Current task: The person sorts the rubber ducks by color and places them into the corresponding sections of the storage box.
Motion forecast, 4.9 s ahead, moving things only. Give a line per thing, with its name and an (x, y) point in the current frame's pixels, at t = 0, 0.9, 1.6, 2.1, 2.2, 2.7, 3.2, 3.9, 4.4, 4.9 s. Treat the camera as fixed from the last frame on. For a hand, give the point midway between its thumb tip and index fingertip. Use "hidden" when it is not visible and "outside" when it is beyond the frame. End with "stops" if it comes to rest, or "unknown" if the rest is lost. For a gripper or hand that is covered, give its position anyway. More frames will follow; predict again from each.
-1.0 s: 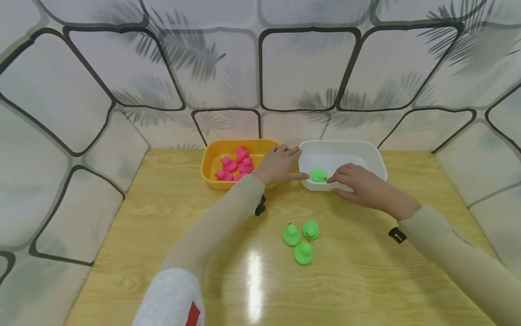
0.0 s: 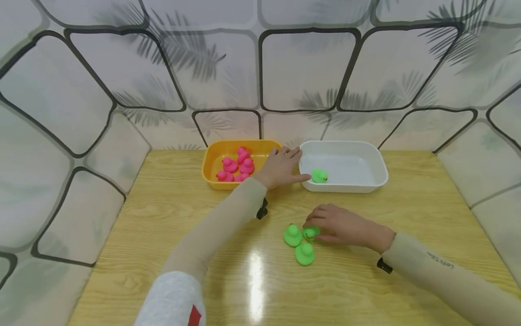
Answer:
green rubber duck: (311, 233) (326, 207) (337, 171) (336, 157) (336, 155) (332, 150) (315, 159) stops
right hand: (309, 233) (326, 206) (337, 172) (335, 159) (335, 157) (330, 152) (328, 153) (327, 171) (323, 197) (313, 231)

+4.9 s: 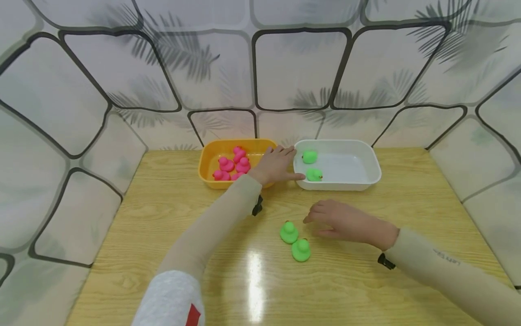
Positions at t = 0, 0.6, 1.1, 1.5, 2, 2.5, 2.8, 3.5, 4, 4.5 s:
green rubber duck: (301, 250) (301, 252) (305, 252) (314, 238) (330, 191) (335, 160) (335, 156) (344, 178) stops
right hand: (309, 228) (301, 249) (306, 248) (316, 234) (334, 190) (339, 160) (340, 157) (342, 163) (332, 175) (307, 211)

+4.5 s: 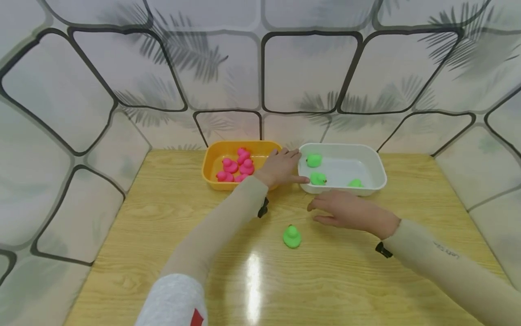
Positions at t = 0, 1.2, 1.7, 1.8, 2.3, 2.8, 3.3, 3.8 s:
green rubber duck: (292, 237) (300, 235) (323, 202) (328, 193) (342, 164) (346, 152) (351, 169) (351, 169)
right hand: (311, 215) (301, 232) (325, 200) (330, 192) (343, 163) (347, 151) (344, 155) unknown

